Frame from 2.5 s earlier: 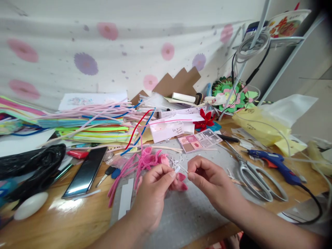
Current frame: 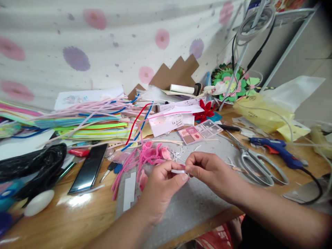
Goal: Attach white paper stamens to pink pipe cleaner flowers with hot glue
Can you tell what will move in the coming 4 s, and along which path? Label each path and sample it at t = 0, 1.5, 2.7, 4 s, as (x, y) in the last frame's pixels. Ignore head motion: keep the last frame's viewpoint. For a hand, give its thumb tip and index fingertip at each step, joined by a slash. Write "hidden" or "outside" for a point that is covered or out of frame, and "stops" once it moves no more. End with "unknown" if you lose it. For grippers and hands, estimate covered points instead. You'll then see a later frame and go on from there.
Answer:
small white paper strip: (178, 172) (182, 172) (188, 176) (186, 176)
right hand: (184, 167)/(190, 174) (187, 166)/(193, 176) (193, 165)/(192, 164) (194, 173)/(190, 170)

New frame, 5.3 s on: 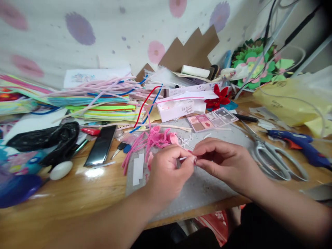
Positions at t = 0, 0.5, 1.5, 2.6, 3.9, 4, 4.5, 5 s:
small white paper strip: (186, 158) (184, 159) (193, 157) (189, 158) (196, 161) (196, 162) (195, 159) (197, 162)
right hand: (193, 163)/(193, 159) (192, 162)/(192, 157) (195, 157)/(193, 158) (198, 161)/(198, 161) (198, 158)/(196, 158) (199, 158)/(196, 159) (200, 158)/(196, 157) (198, 161)/(197, 160)

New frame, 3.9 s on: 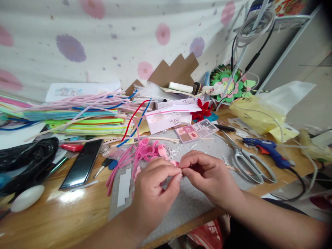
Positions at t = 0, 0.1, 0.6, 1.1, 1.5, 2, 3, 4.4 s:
small white paper strip: (181, 173) (181, 173) (180, 170) (181, 174) (178, 166) (180, 170) (171, 159) (173, 163)
blue hot glue gun: (267, 149) (267, 149) (267, 149) (267, 149) (267, 149) (267, 149) hidden (228, 194)
left hand: (178, 173)/(184, 176) (178, 174)/(185, 177) (177, 170)/(183, 176) (179, 174)/(186, 177) (176, 164)/(179, 172) (179, 170)/(184, 168) (171, 160)/(172, 158) (171, 164)/(176, 163)
right hand: (183, 169)/(181, 170) (183, 170)/(181, 171) (184, 170)/(180, 168) (182, 172)/(181, 171) (205, 159)/(203, 163) (224, 213)/(239, 220) unknown

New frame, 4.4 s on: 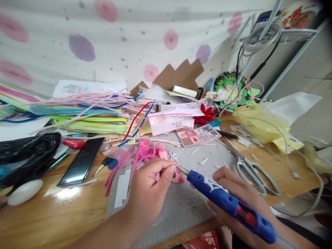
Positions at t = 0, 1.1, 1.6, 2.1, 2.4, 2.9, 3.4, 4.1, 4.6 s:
small white paper strip: (175, 167) (174, 166) (178, 165) (180, 170) (186, 174) (182, 176) (182, 174) (178, 170) (181, 169)
blue hot glue gun: (231, 204) (227, 199) (292, 148) (272, 157) (270, 160) stops
left hand: (173, 168)/(178, 167) (172, 167)/(179, 167) (176, 165)/(176, 171) (178, 169)/(180, 171) (180, 170)/(184, 181) (180, 172)/(184, 184) (178, 169)/(180, 184) (175, 169)/(180, 172) (177, 171)/(182, 176)
right hand: (211, 197)/(219, 208) (211, 196)/(216, 206) (277, 153)/(282, 159) (269, 150)/(269, 154) (194, 176)/(188, 174) (183, 177)/(182, 172) (186, 172)/(181, 173) (180, 174)/(179, 175) (182, 171)/(186, 174)

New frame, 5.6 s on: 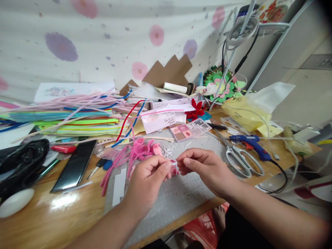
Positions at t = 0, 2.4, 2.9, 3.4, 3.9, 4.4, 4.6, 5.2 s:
small white paper strip: (174, 164) (159, 152) (159, 152) (155, 148) (161, 153) (164, 156) (170, 159) (172, 162)
large silver scissors: (234, 154) hidden hidden hidden (201, 188) (221, 164) (225, 159) (233, 158)
left hand: (170, 163)/(170, 175) (160, 150)/(161, 154) (161, 150)/(161, 155) (155, 146)/(156, 149) (160, 150)/(157, 153) (160, 154)/(165, 155) (166, 159)/(172, 161) (170, 160)/(172, 168)

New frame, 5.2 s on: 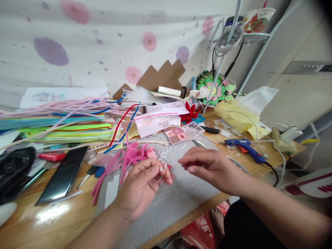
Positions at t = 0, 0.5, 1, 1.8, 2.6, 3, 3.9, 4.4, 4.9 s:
small white paper strip: (163, 168) (164, 168) (161, 166) (143, 152) (148, 154) (152, 157) (171, 177) (164, 165) (165, 164)
left hand: (162, 166)/(163, 174) (161, 167)/(162, 173) (159, 161)/(160, 167) (143, 150)/(144, 154) (148, 152)/(149, 156) (154, 155)/(155, 157) (170, 175)/(172, 184) (163, 164)/(166, 171) (164, 164)/(167, 164)
right hand: (188, 167)/(181, 165) (168, 170)/(163, 167) (170, 166)/(174, 167) (167, 149)/(172, 150) (166, 146)/(169, 151) (174, 162)/(174, 161) (182, 168)/(182, 171) (194, 153)/(189, 154) (188, 160)/(188, 162)

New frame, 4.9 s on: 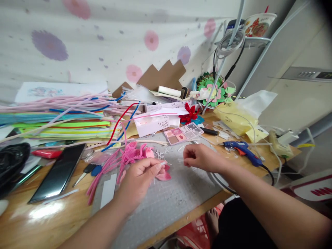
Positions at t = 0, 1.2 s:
right hand: (187, 161)/(186, 163) (187, 154)/(184, 156)

